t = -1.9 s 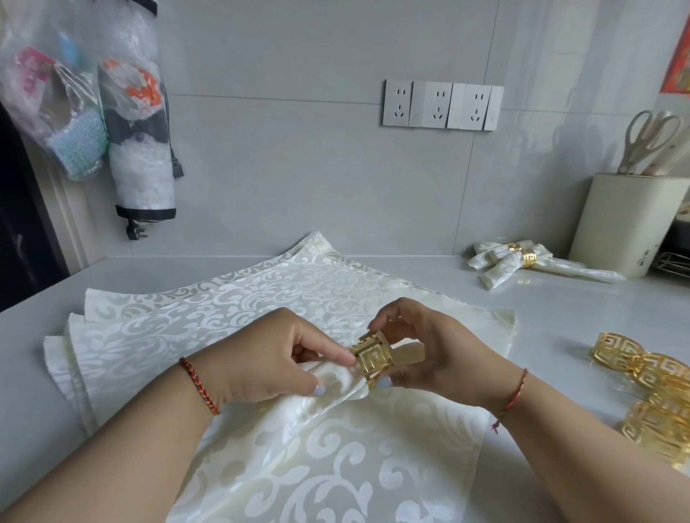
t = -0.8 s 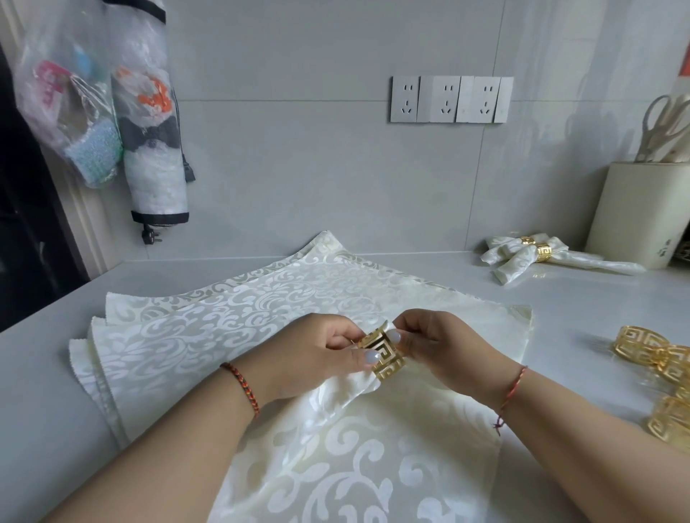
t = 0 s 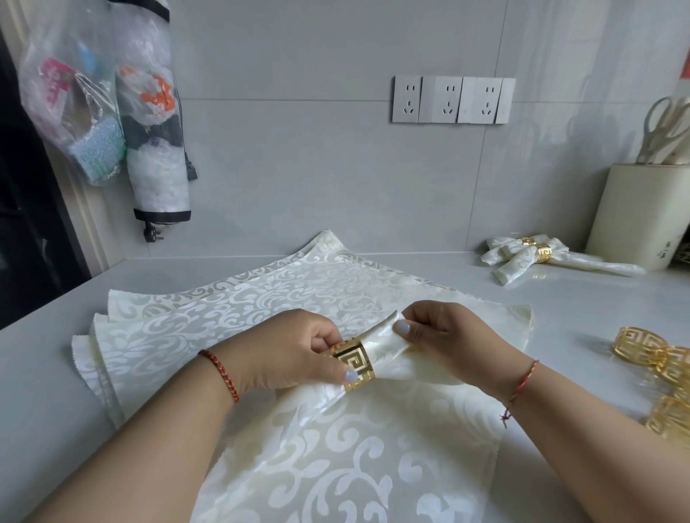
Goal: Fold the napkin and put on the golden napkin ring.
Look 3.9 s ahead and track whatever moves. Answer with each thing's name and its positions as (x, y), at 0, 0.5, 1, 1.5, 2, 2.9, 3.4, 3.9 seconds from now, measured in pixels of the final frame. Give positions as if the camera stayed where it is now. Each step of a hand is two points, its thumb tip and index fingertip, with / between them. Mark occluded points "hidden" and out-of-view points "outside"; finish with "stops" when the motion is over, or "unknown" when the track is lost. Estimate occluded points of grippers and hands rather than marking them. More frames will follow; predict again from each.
white patterned napkin: (329, 383) (339, 366) (348, 352) (347, 350) (353, 353) (372, 335) (381, 310) (495, 234)
golden napkin ring: (353, 363) (366, 353) (377, 340) (376, 344) (384, 341) (400, 330) (407, 306) (529, 227)
left hand: (359, 377)/(353, 360) (338, 362)/(351, 330) (349, 336)/(343, 326) (329, 317)/(328, 333) (339, 364)/(334, 342) (342, 341)/(342, 317) (346, 319)/(312, 296) (458, 243)/(439, 245)
right hand: (392, 322)/(408, 341) (405, 318)/(414, 332) (405, 325)/(411, 315) (406, 327)/(410, 325) (416, 317)/(421, 317) (400, 341)/(412, 312) (426, 305)/(453, 287) (531, 238)/(532, 228)

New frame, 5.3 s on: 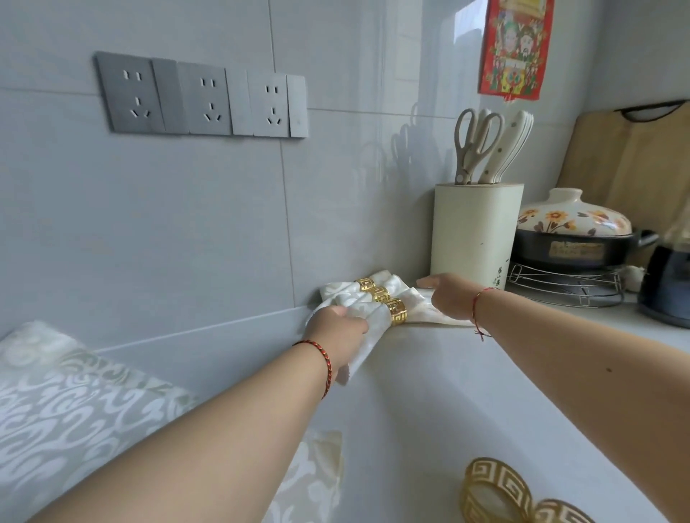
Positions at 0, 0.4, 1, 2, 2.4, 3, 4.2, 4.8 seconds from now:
white patterned napkin: (383, 316) (373, 331) stops
white patterned napkin: (97, 431) (97, 431) (97, 431) outside outside outside (155, 505) outside
left hand: (364, 323)/(362, 315) (251, 382)/(243, 362) unknown
right hand: (442, 295)/(417, 280) (356, 326)/(336, 318) outside unknown

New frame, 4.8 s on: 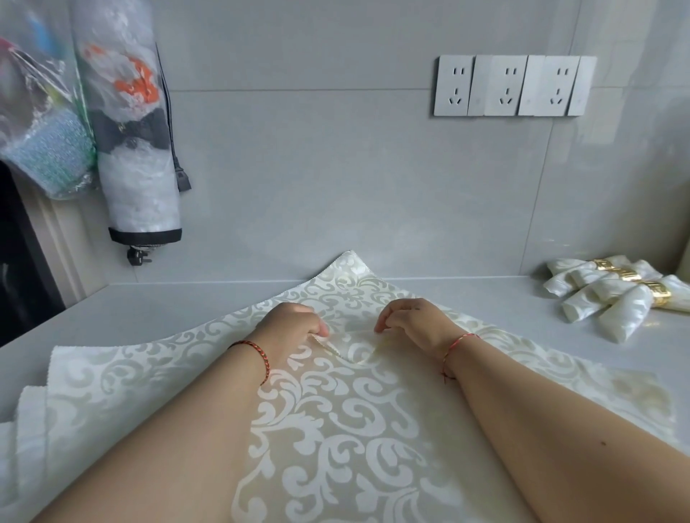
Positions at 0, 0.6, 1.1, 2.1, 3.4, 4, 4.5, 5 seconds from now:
white patterned napkin: (356, 421) (358, 419) (354, 417) (356, 425) (359, 441) (355, 457) (361, 454) (361, 478)
left hand: (318, 329)/(322, 336) (344, 343)/(324, 342) (322, 346)/(329, 345) (337, 365)/(340, 352) (336, 391)/(329, 371) (325, 404)/(322, 400) (323, 410)/(320, 398) (309, 419)/(301, 442)
right hand: (389, 325)/(377, 331) (365, 344)/(375, 341) (375, 343)/(377, 339) (380, 362)/(386, 347) (390, 369)/(383, 359) (409, 389)/(399, 392) (412, 378)/(401, 374) (422, 407)/(420, 409)

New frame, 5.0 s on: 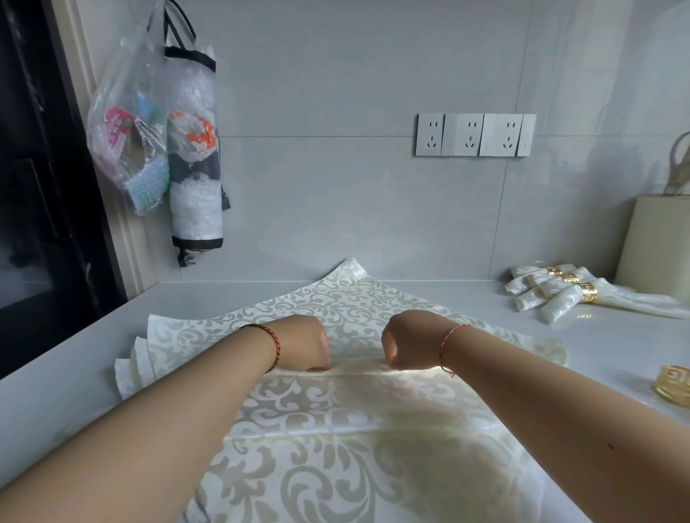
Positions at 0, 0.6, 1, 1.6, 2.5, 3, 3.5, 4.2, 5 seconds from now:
white patterned napkin: (356, 397) (356, 392) (359, 403) (363, 403) (364, 408) (369, 422) (357, 416) (358, 473) (328, 502)
left hand: (323, 358)/(318, 370) (319, 371)/(327, 359) (317, 381)/(312, 389) (325, 390)/(329, 383) (334, 408)/(337, 392) (313, 417)/(324, 432) (337, 423)/(324, 414) (304, 486)/(300, 477) (257, 488)/(289, 514)
right hand: (396, 353)/(396, 357) (404, 354)/(391, 352) (412, 367)/(413, 377) (409, 380)/(404, 376) (408, 400)/(402, 388) (437, 413)/(418, 414) (378, 417)/(396, 404) (417, 458)/(426, 442) (426, 443)/(331, 477)

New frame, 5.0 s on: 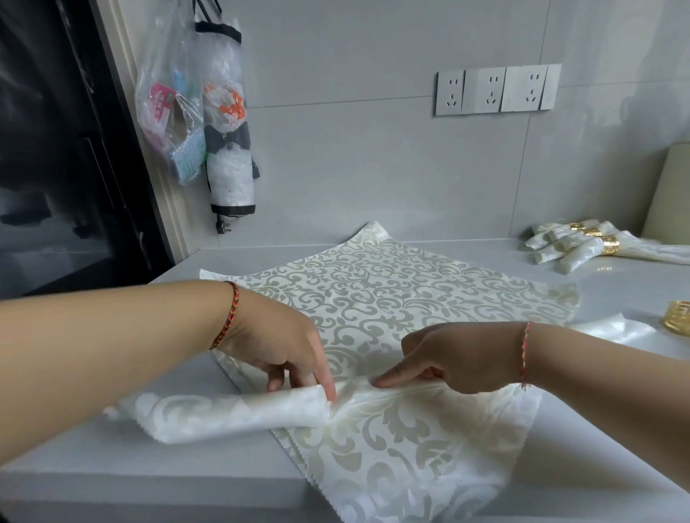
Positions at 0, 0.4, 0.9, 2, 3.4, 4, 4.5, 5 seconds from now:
white patterned napkin: (361, 396) (361, 392) (406, 378) (451, 371) (482, 376) (484, 374) (476, 382) (454, 380)
left hand: (305, 383)/(330, 403) (311, 380)/(327, 396) (389, 359)/(368, 365) (439, 344)/(434, 345) (427, 419)/(439, 416) (431, 395)/(455, 352) (410, 359)/(443, 371) (451, 354)/(409, 356)
right hand: (442, 358)/(363, 378) (442, 357)/(364, 375) (398, 349)/(395, 357) (435, 355)/(457, 363) (495, 362)/(507, 355) unknown

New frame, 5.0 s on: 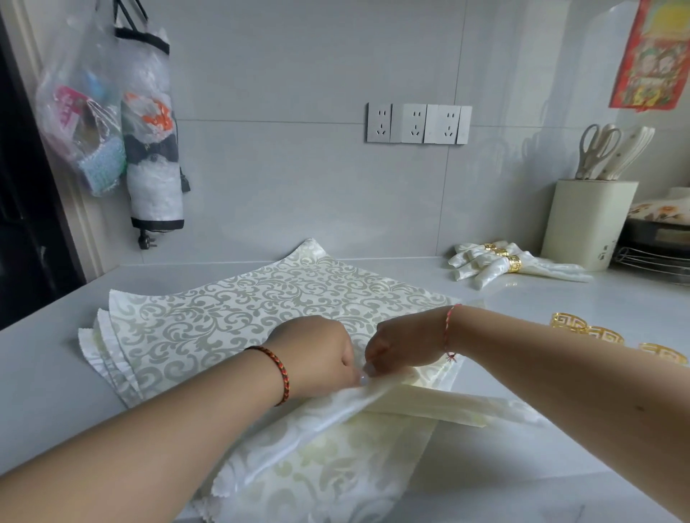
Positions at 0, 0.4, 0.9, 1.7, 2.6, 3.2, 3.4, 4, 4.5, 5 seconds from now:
white patterned napkin: (367, 396) (369, 396) (364, 402) (422, 375) (386, 346) (294, 304) (298, 307) (313, 324) (314, 340) (318, 358)
golden napkin ring: (587, 384) (587, 384) (587, 384) (587, 384) (569, 374) (420, 288) (431, 304) (401, 321) (360, 328) (350, 333)
left hand: (364, 370)/(322, 375) (363, 384)/(349, 379) (358, 390)/(366, 376) (412, 376)/(440, 366) (375, 352)/(406, 336) (280, 324)/(300, 298) (281, 325)/(301, 300) (295, 338)/(319, 316) (308, 346)/(339, 315) (309, 364)/(349, 340)
right hand: (362, 369)/(390, 375) (366, 373)/(378, 371) (368, 384)/(372, 362) (460, 321)/(457, 327) (579, 399)/(543, 364) (422, 307)/(416, 282) (433, 323)/(428, 296) (405, 343)/(395, 311) (355, 351)/(359, 321) (350, 352)/(349, 320)

